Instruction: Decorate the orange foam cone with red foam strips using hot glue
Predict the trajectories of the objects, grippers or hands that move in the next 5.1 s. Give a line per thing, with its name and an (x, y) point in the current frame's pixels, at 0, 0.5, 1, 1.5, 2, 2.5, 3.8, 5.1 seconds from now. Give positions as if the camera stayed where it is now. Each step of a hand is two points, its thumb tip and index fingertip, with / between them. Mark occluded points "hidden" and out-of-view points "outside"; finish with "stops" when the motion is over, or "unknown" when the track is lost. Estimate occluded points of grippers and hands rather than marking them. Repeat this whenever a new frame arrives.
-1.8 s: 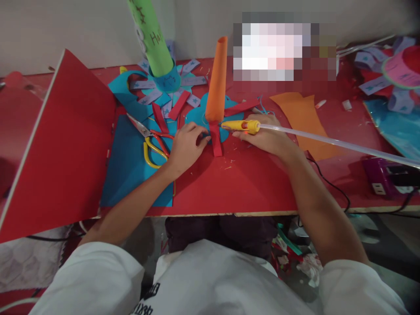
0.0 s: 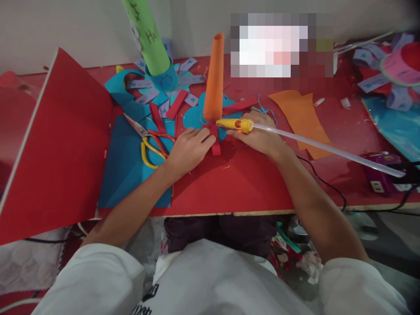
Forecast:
yellow hot glue gun: (238, 125) (236, 126) (237, 126) (242, 122) (237, 126) (238, 127) (247, 121) (237, 128)
left hand: (207, 141)/(209, 145) (206, 142)/(210, 144) (205, 139)/(209, 142) (202, 138)/(209, 140) (203, 139)/(210, 142) (203, 136)/(210, 136) (205, 132)/(213, 131) (210, 142)/(215, 142)
right hand: (228, 130)/(240, 133) (226, 131)/(238, 133) (226, 132)/(237, 134) (230, 126)/(243, 130) (226, 132)/(240, 134) (226, 132)/(239, 135) (235, 127)/(249, 130) (228, 132)/(238, 137)

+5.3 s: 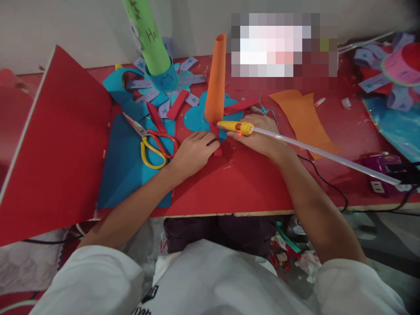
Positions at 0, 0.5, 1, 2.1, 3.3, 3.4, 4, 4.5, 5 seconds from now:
yellow hot glue gun: (238, 128) (238, 129) (238, 128) (238, 129) (238, 129) (237, 129) (236, 129) (238, 128) (247, 122)
left hand: (211, 146)/(217, 146) (220, 144)/(217, 146) (223, 146)/(217, 146) (222, 154)/(218, 143) (223, 155)/(218, 146) (223, 155)/(219, 145) (222, 155)/(219, 145) (222, 155)/(220, 145) (221, 145)/(215, 145)
right hand: (229, 132)/(240, 137) (230, 131)/(241, 137) (229, 131)/(239, 137) (228, 131)/(239, 137) (228, 134)/(239, 138) (228, 133)/(239, 138) (226, 133)/(238, 138) (229, 132)/(240, 137) (234, 127)/(248, 132)

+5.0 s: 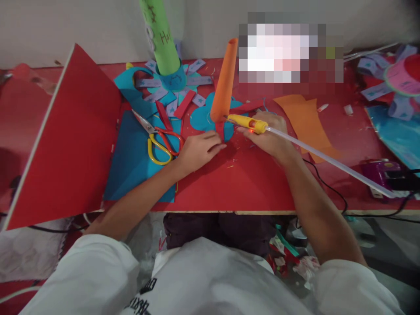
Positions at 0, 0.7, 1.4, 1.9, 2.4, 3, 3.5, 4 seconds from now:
yellow hot glue gun: (250, 124) (283, 107) (274, 114) (250, 129) (250, 130) (237, 136) (235, 133) (239, 133)
orange foam cone with blue flower base: (224, 86) (221, 70) (220, 86) stops
red foam strip: (220, 134) (229, 134) (241, 115) (236, 114) stops
red foam strip: (163, 116) (163, 116) (163, 116) hidden hidden (161, 100) (164, 99) (167, 97)
left hand: (225, 145)/(218, 145) (231, 50)/(220, 56) (238, 58)/(214, 63) (178, 102)/(170, 102) unknown
right hand: (237, 128)/(251, 134) (265, 107)/(265, 115) (257, 116)/(260, 122) (237, 136)/(250, 136) (236, 137)/(251, 136) (227, 141)/(243, 140) (226, 140)/(244, 140) (230, 138)/(243, 138)

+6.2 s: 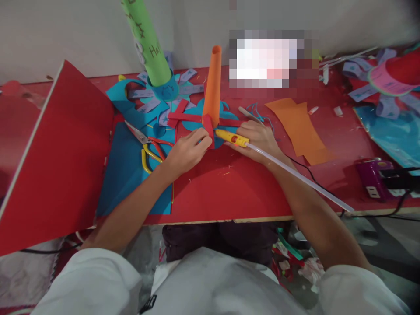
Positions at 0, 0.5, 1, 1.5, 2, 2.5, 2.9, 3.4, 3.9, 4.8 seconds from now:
yellow hot glue gun: (235, 138) (237, 138) (236, 138) (235, 138) (232, 138) (234, 136) (232, 136) (232, 137) (242, 130) (243, 130)
left hand: (203, 143)/(207, 148) (207, 146)/(209, 150) (210, 149)/(210, 150) (210, 150)/(211, 151) (210, 150)/(211, 151) (215, 154)/(211, 153) (214, 151)/(211, 153) (214, 151)/(211, 152) (211, 148)/(206, 130) (208, 145)/(211, 129)

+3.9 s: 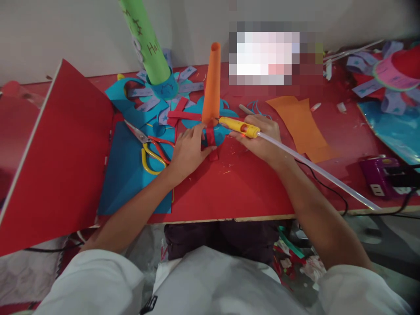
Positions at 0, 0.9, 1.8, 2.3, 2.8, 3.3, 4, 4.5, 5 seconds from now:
yellow hot glue gun: (242, 128) (244, 128) (244, 126) (245, 125) (235, 131) stops
red foam strip: (211, 136) (212, 136) (213, 141) (211, 140) (211, 145) stops
left hand: (211, 147)/(206, 129) (208, 144)/(211, 127) (214, 147)/(216, 149) (208, 147)/(210, 147) (205, 144)/(209, 143) (205, 144)/(210, 140) stops
right hand: (230, 132)/(238, 133) (233, 133)/(244, 134) (233, 133)/(239, 133) (234, 131)/(240, 132) (225, 136)/(235, 136) (224, 136)/(232, 135) (226, 136)/(234, 136) (222, 136)/(233, 138) (225, 135)/(231, 134)

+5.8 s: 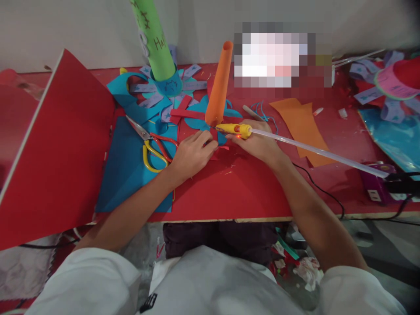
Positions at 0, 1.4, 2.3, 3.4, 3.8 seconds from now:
yellow hot glue gun: (236, 129) (248, 124) (234, 133) (240, 130) (239, 130)
left hand: (214, 146)/(212, 149) (209, 138)/(208, 139) (210, 139)/(209, 139) (219, 159)/(213, 146) (219, 162)/(213, 147)
right hand: (225, 136)/(234, 136) (237, 129)/(243, 132) (224, 136)/(235, 138) (230, 135)/(239, 136) (229, 136)/(239, 138)

